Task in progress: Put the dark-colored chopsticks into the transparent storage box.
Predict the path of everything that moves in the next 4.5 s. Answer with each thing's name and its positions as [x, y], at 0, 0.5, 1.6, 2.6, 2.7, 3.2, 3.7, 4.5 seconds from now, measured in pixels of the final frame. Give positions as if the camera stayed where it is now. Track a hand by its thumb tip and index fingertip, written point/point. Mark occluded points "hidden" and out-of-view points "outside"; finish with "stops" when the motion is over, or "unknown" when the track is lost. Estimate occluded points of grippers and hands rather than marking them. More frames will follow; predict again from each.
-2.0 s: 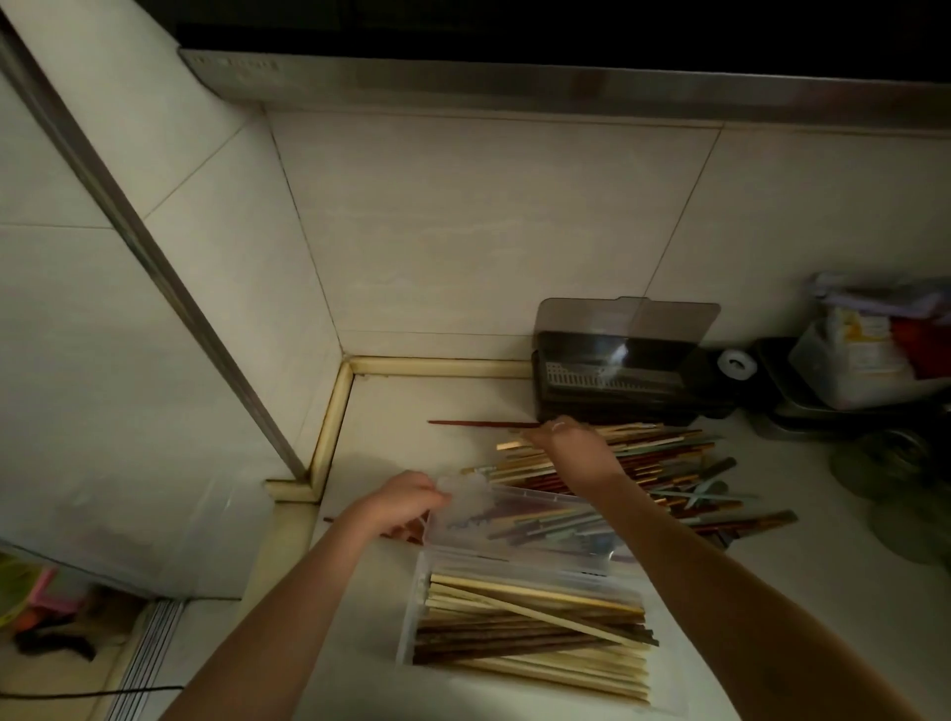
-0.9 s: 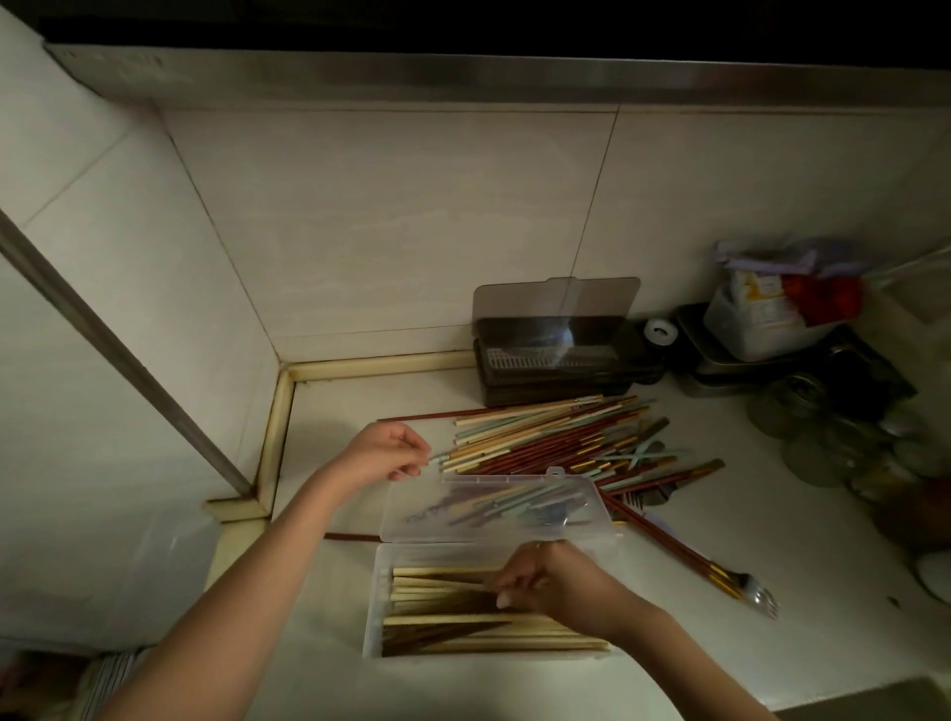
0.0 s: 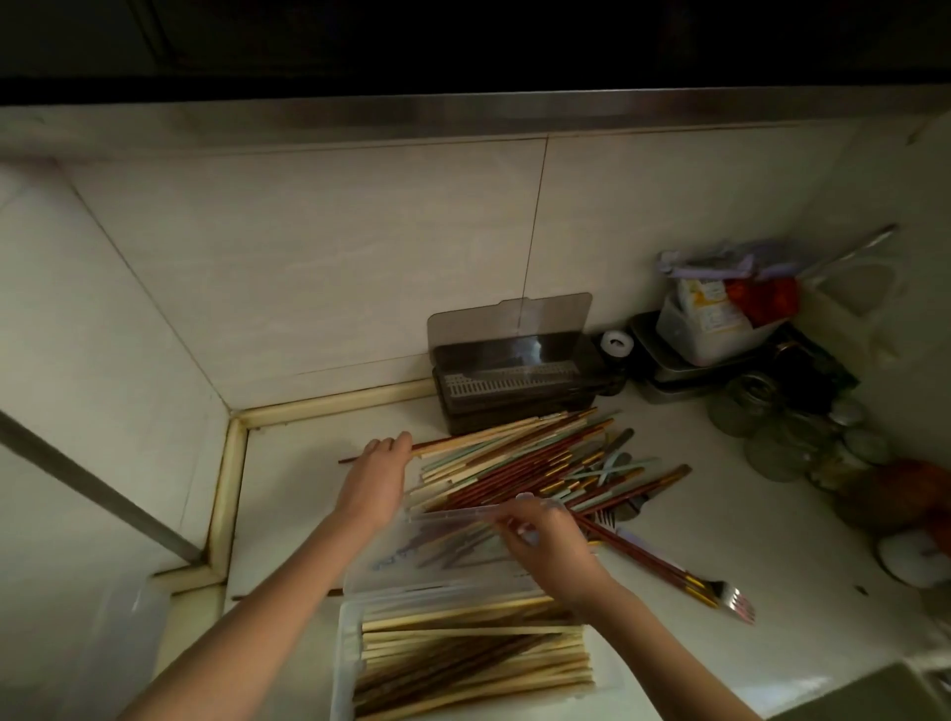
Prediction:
golden bamboo chopstick: [473, 436] [496, 513] [474, 689] [474, 689] [474, 689] [474, 689] hidden hidden
pale bamboo chopstick: hidden hidden [488, 459] [494, 471] [500, 491] [462, 669] hidden hidden
left hand: [400, 455]/[407, 450] [406, 513]/[420, 522] [405, 484]/[414, 477] [405, 455]/[417, 464] [419, 485]/[428, 483] [416, 515]/[420, 505] [446, 471]/[447, 455] [413, 485]/[424, 485]
right hand: [495, 527]/[481, 519] [499, 511]/[486, 505] [490, 476]/[475, 443] [482, 471]/[463, 459] [479, 493]/[458, 479] [467, 647]/[464, 633] [506, 646]/[496, 632] [516, 594]/[507, 589]

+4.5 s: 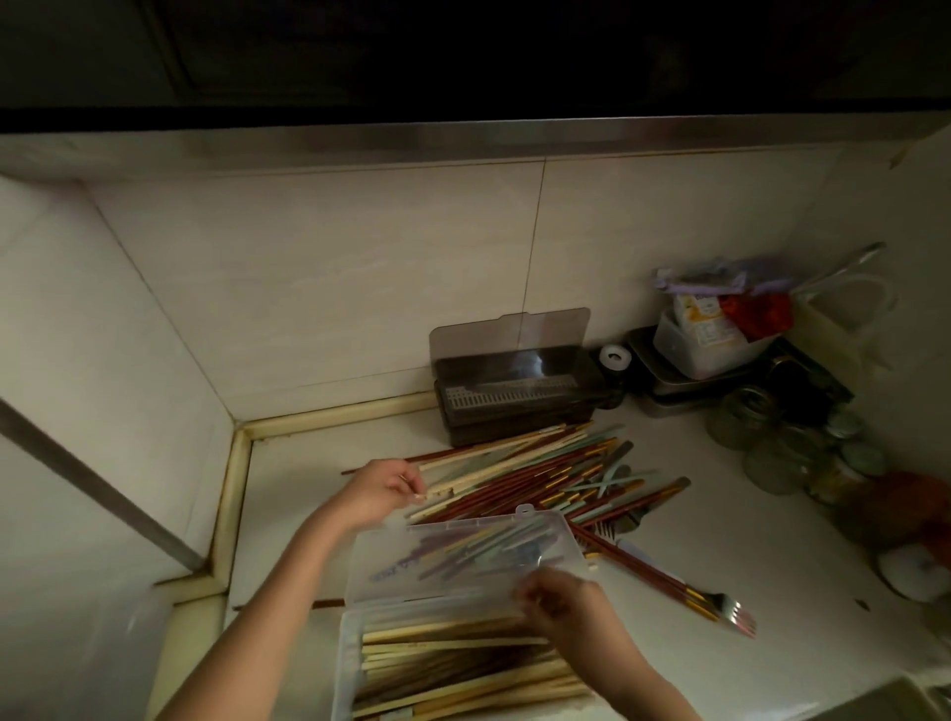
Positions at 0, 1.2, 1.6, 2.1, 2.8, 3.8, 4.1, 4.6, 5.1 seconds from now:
pale bamboo chopstick: [502, 465] [467, 666] [474, 668] [474, 668] [474, 668] hidden hidden hidden hidden
pale bamboo chopstick: hidden hidden [496, 443] [494, 450] [502, 496] [477, 665] [463, 668] stops
light wooden chopstick: hidden hidden hidden hidden hidden hidden hidden [503, 457] [499, 478]
left hand: [415, 495]/[426, 495] [418, 478]/[430, 438] [426, 473]/[444, 440] [424, 476]/[430, 453] [421, 492]/[438, 490] [413, 493]/[424, 493] [441, 473]/[449, 455] [448, 469]/[443, 472] [428, 484]/[433, 496]
right hand: [516, 604]/[507, 597] [493, 649]/[486, 635] [492, 663]/[485, 653] [491, 656]/[480, 647] [523, 522]/[501, 486] [502, 661]/[479, 640] [475, 671]/[449, 655] [470, 639]/[467, 634] [514, 472]/[498, 440]

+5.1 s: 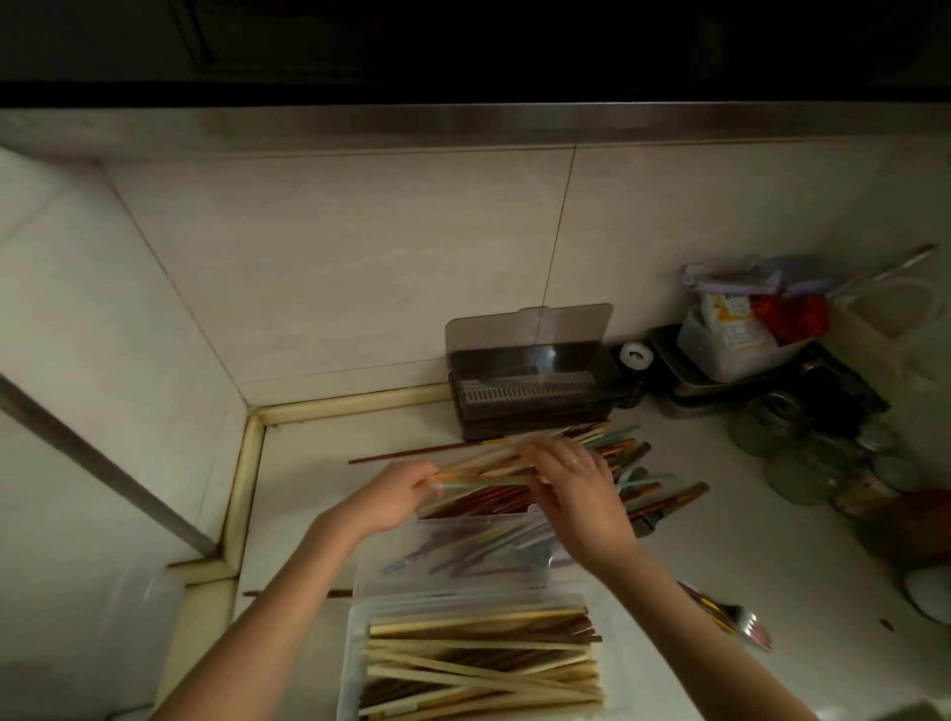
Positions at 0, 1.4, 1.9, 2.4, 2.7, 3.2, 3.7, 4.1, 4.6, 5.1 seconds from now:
light wooden chopstick: [513, 477] [507, 495] [499, 487] [475, 627] [476, 628] hidden hidden hidden hidden hidden
mint green chopstick: [505, 476] [488, 503] [477, 491] [413, 461] [412, 465] stops
light wooden chopstick: hidden hidden hidden hidden hidden hidden [516, 457] [511, 480] [473, 626] [476, 625]
left hand: [441, 480]/[445, 493] [418, 510]/[427, 527] [406, 505]/[419, 508] [373, 493]/[395, 467] [358, 489]/[380, 453] [437, 469]/[453, 456] [433, 475]/[437, 461] [431, 495]/[429, 504] [413, 543]/[420, 565] [415, 527]/[417, 500]
right hand: [529, 473]/[514, 440] [525, 501]/[507, 481] [563, 493]/[546, 480] [552, 615]/[519, 606] [540, 650]/[490, 638] [540, 643]/[512, 632] [530, 648]/[514, 689] [540, 542]/[511, 502] [504, 630]/[479, 611] [532, 514]/[500, 505]

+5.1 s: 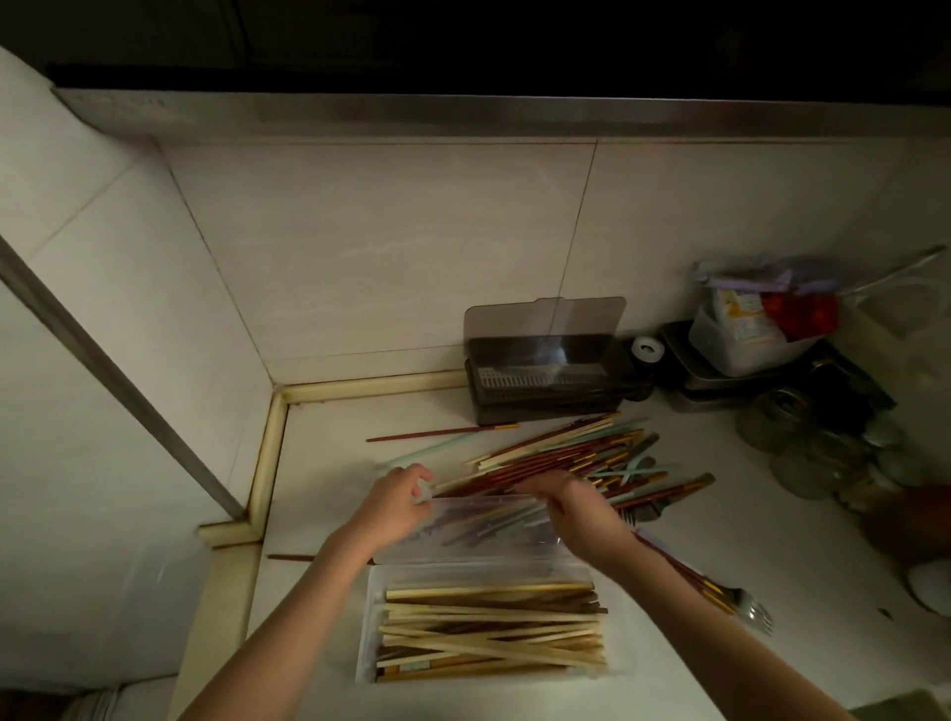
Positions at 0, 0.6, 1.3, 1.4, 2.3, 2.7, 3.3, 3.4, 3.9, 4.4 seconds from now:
transparent storage box with hinged lid: [489, 595] [490, 590] [492, 592] [492, 592] [493, 595] [496, 599] [493, 594] [490, 590] [484, 558] [485, 562]
pale bamboo chopstick: hidden [545, 427] [520, 432] [516, 457] [483, 632] [483, 632] [483, 632] [483, 632] [483, 632] hidden
bamboo chopstick with blue patterned end: hidden hidden hidden hidden hidden hidden hidden [546, 453] [469, 441] [469, 609]
left hand: [431, 501]/[433, 476] [428, 496]/[435, 494] [446, 451]/[457, 470] [458, 452]/[473, 469] [418, 505]/[398, 503] [404, 510]/[393, 503] [400, 502]/[395, 485] [398, 499]/[394, 481] [389, 482]/[383, 464] [389, 488]/[397, 498]
right hand: [544, 490]/[513, 482] [516, 446]/[508, 432] [497, 471]/[464, 457] [468, 496]/[448, 481] [518, 461]/[503, 454] [529, 452]/[517, 432] [524, 457]/[514, 433] [523, 453]/[514, 436] [479, 453]/[458, 434] [493, 501]/[479, 496]

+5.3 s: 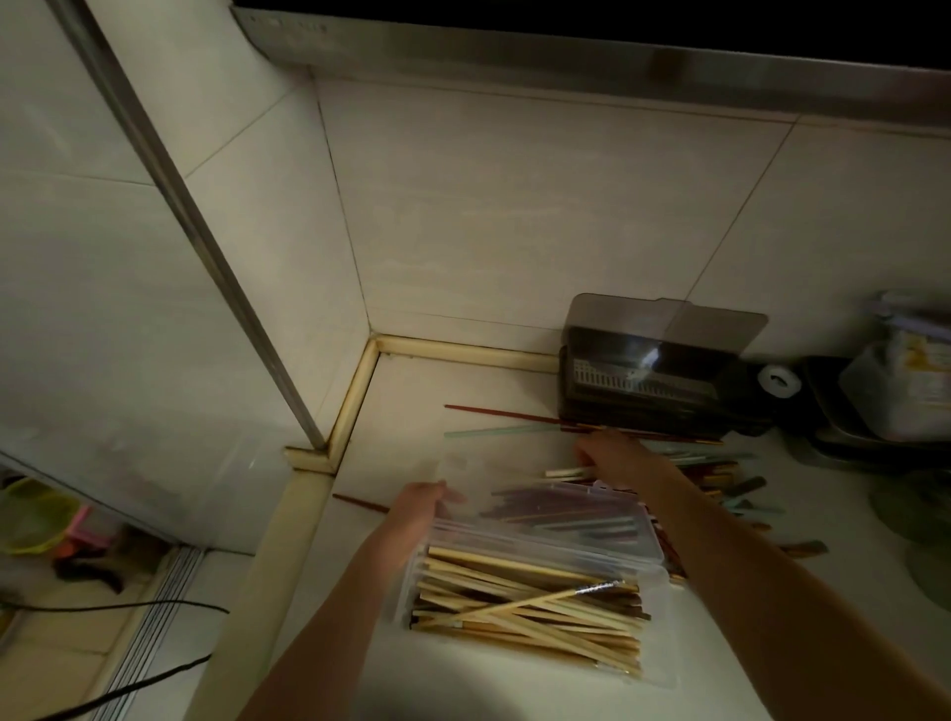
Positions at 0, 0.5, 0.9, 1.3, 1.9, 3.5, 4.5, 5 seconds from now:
pale bamboo chopstick: [617, 468] [554, 449] [540, 490] [524, 606] [524, 606] [524, 606] hidden hidden
pale bamboo chopstick: hidden hidden hidden hidden hidden [559, 444] [479, 636] [503, 617]
left hand: [439, 484]/[460, 503] [444, 485]/[463, 503] [443, 486]/[461, 506] [446, 485]/[463, 506] [431, 491]/[453, 509] [429, 506]/[445, 522] [430, 482]/[447, 498] [423, 507]/[441, 523]
right hand: [588, 465]/[586, 469] [530, 447]/[517, 429] [529, 465]/[517, 449] [583, 487]/[570, 469] [634, 490]/[639, 463] [520, 433]/[518, 429] [430, 615]/[413, 588] [552, 463]/[536, 452]

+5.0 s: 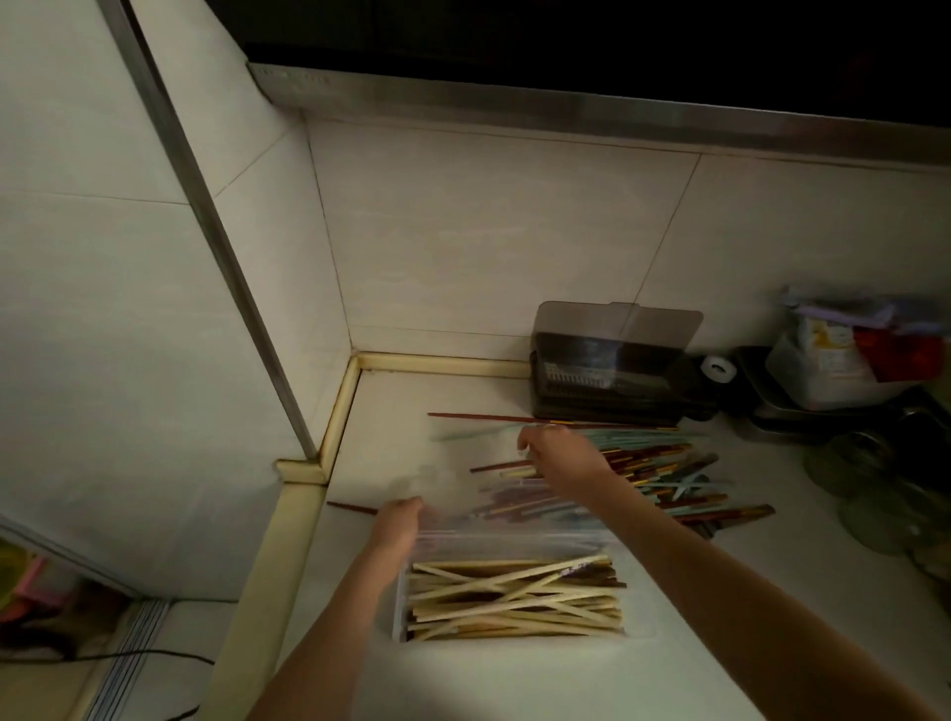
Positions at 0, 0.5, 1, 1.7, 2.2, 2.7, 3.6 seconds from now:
transparent storage box with hinged lid: [516, 565] [514, 569] [513, 565] [519, 547] [515, 544] [507, 541] [504, 541]
pale bamboo chopstick: hidden [567, 475] [550, 457] [581, 439] [510, 570] stops
left hand: [418, 503]/[436, 516] [413, 513]/[431, 524] [417, 489]/[433, 501] [427, 456]/[438, 478] [428, 461]/[438, 482] [418, 462]/[426, 484] [415, 460]/[425, 482]
right hand: [534, 450]/[519, 442] [523, 458]/[519, 458] [513, 440]/[508, 440] [608, 408]/[597, 382] [550, 490]/[542, 480] [620, 558]/[630, 540] [622, 543]/[623, 540]

